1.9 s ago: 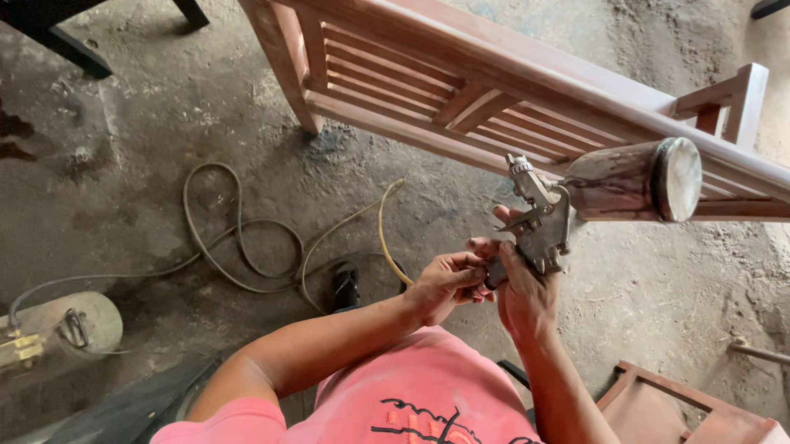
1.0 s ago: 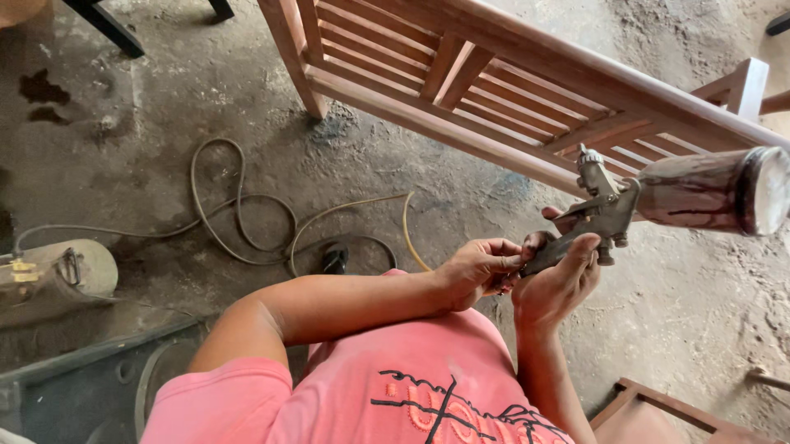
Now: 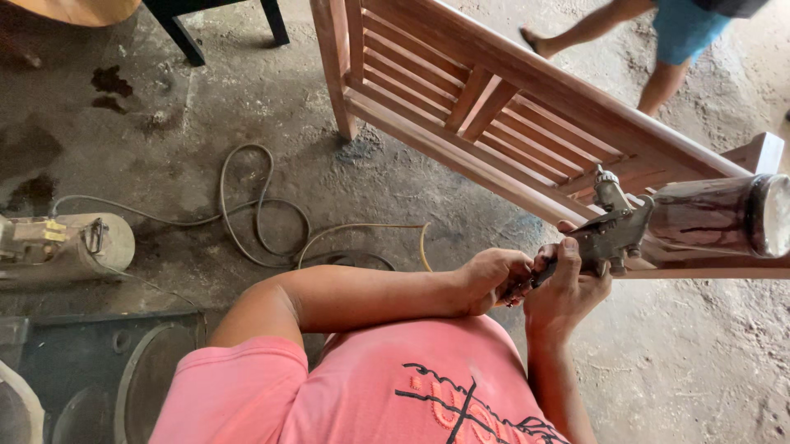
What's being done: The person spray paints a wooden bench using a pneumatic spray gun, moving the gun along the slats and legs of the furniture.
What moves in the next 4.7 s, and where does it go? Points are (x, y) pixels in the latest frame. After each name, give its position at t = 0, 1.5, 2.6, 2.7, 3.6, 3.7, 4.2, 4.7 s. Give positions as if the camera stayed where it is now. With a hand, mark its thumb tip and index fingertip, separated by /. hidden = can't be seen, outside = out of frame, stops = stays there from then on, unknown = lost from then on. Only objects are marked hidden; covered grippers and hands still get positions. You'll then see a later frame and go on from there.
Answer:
metal spray gun with paint cup: (636, 222) (628, 230) (618, 205) (617, 207) (654, 207) (646, 200) (669, 226) (590, 219)
long yellowish air hose: (420, 227) (490, 223) (504, 229) (508, 232) (493, 220) (507, 219) (506, 232) (453, 227)
left hand: (530, 264)/(533, 275) (527, 264)/(536, 264) (516, 256)/(525, 258) (522, 257)/(531, 258) (544, 258)/(552, 252) (544, 254)/(554, 248) (561, 269)/(572, 269) (521, 272)/(531, 279)
right hand: (571, 240)/(564, 228) (573, 242)/(580, 228) (566, 234)/(575, 221) (572, 235)/(578, 223) (614, 233)/(588, 220) (603, 226)/(588, 215) (625, 248)/(607, 234) (579, 263)/(559, 239)

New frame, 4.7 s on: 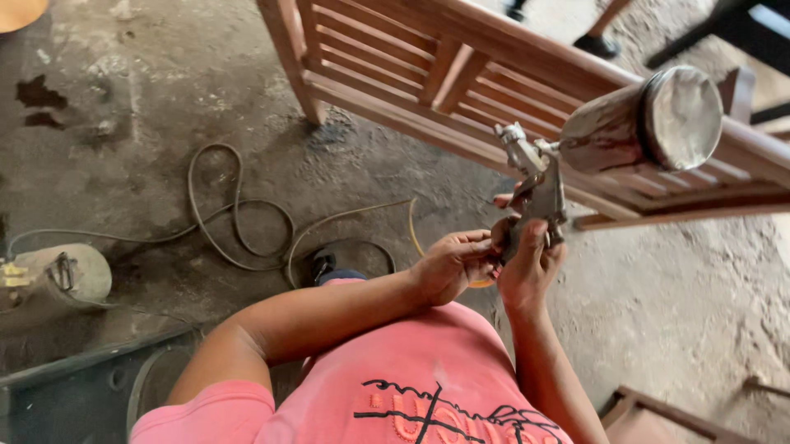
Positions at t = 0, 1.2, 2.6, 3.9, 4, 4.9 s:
metal spray gun with paint cup: (549, 173) (132, 117) (67, 177) (335, 72) (356, 41) outside
long yellowish air hose: (411, 203) (133, 219) (70, 222) (213, 131) (232, 116) (258, 62)
left hand: (489, 239)/(500, 245) (204, 209)/(206, 205) (83, 317)/(76, 329) (255, 97)/(269, 91) (284, 93)/(300, 90) (345, 68)/(356, 68)
right hand: (540, 224)/(520, 200) (104, 168)/(122, 151) (80, 209)/(75, 198) (302, 107)/(306, 101) (323, 81)/(325, 80) outside

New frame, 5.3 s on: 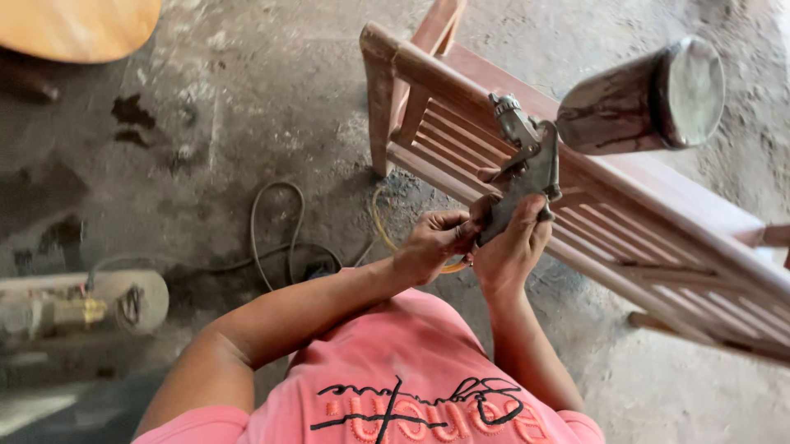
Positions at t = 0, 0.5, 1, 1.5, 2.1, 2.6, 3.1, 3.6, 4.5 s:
metal spray gun with paint cup: (546, 148) (532, 175) (522, 203) (455, 201) (413, 148) (392, 163) (409, 157) (401, 161) (396, 169)
long yellowish air hose: (375, 212) (381, 248) (386, 251) (239, 285) (250, 283) (283, 280) (285, 278) (284, 275) (291, 248)
left hand: (474, 222)/(477, 234) (471, 253)/(480, 258) (441, 310)/(439, 303) (314, 303)/(305, 302) (330, 273)/(327, 269) (355, 280)/(352, 279) (354, 276)/(350, 277) (356, 274)/(353, 275) (347, 265)/(348, 262)
right hand: (544, 197)/(498, 176) (544, 245)/(503, 207) (552, 273)/(506, 233) (459, 256)/(446, 229) (409, 191)/(416, 172) (395, 192)/(405, 185) (409, 191)/(411, 178) (400, 192)/(408, 177) (393, 196)/(400, 189)

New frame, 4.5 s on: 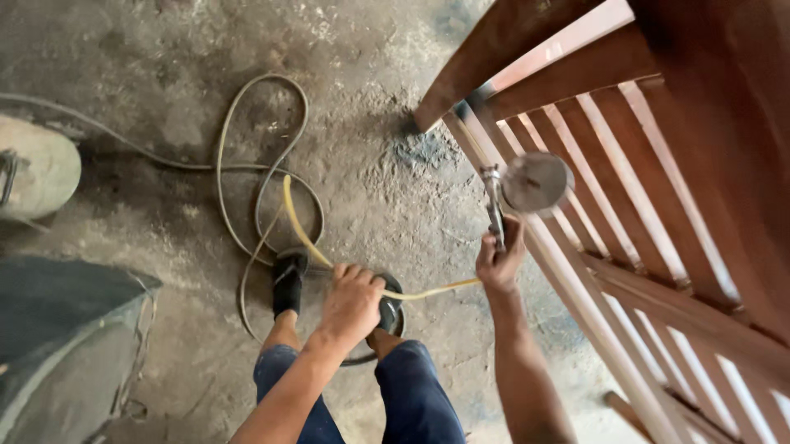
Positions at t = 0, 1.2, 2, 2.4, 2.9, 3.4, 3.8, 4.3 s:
metal spray gun with paint cup: (509, 192) (686, 142) (590, 124) (681, 145) (530, 132) (502, 161) (518, 145) (508, 156)
long yellowish air hose: (302, 237) (261, 181) (251, 158) (232, 145) (258, 122) (292, 73) (326, 70) (333, 25)
left hand: (376, 296)/(379, 291) (363, 246)/(369, 238) (350, 241)/(355, 236) (336, 231)/(341, 220) (327, 209)/(331, 203) (323, 159)/(325, 157) (349, 153)/(351, 149) (355, 114)/(360, 109)
right hand: (487, 231)/(496, 221) (623, 220)/(611, 188) (541, 173)/(540, 176) (588, 205)/(598, 175) (494, 165)/(497, 173) (468, 172)/(481, 174) (483, 148)/(495, 156) (476, 154)/(466, 169)

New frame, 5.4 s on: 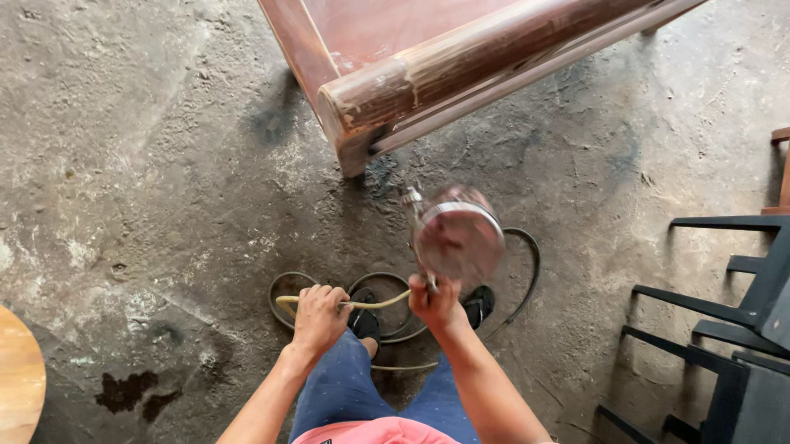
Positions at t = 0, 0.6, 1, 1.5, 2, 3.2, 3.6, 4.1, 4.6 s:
metal spray gun with paint cup: (434, 237) (421, 204) (482, 211) (482, 252) (424, 178) (409, 173) (384, 162) (398, 156) (398, 201)
long yellowish air hose: (284, 300) (307, 298) (325, 260) (373, 309) (320, 254) (347, 254) (343, 249) (351, 255) (378, 240)
left hand: (350, 305)/(345, 300) (378, 309)/(375, 304) (404, 287)/(401, 288) (476, 324)/(470, 313) (403, 245)/(403, 247) (412, 244)/(411, 245) (413, 240)/(411, 240) (420, 251)/(414, 255) (432, 217)/(436, 203)
right hand: (416, 283)/(427, 276) (422, 240)/(431, 226) (488, 248)/(482, 227) (497, 280)/(490, 261) (444, 206)/(431, 189) (427, 196)/(418, 179) (405, 182)/(402, 169) (410, 166)/(410, 174) (421, 215)/(424, 214)

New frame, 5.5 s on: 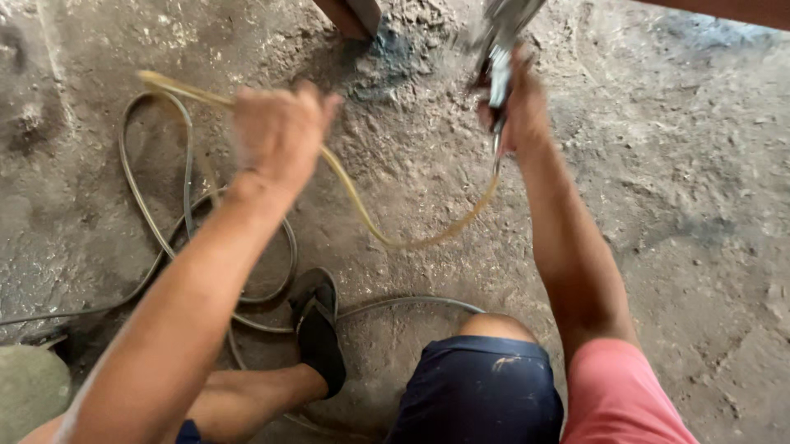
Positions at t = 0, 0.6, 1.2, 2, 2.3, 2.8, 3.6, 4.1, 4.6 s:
metal spray gun with paint cup: (500, 43) (476, 20) (465, 10) (455, 8) (459, 8) (451, 34) outside (390, 34) (421, 39)
long yellowish air hose: (204, 96) (188, 105) (214, 93) (209, 90) (202, 96) (201, 101) (190, 99) (194, 87) (195, 87)
left hand: (338, 107)/(304, 127) (293, 121)/(289, 130) (318, 186)/(320, 185) (317, 184)/(319, 179) (296, 195)/(300, 185) (295, 201)/(297, 193) (293, 185)/(295, 183) (304, 178)/(307, 175) (308, 184)/(309, 182)
right hand: (519, 51)/(483, 65) outside/(464, 26) outside/(454, 17) outside/(445, 38) outside/(443, 14) (454, 47)/(431, 83) (396, 89)/(417, 66) (386, 98)/(405, 86) (409, 95)/(430, 92)

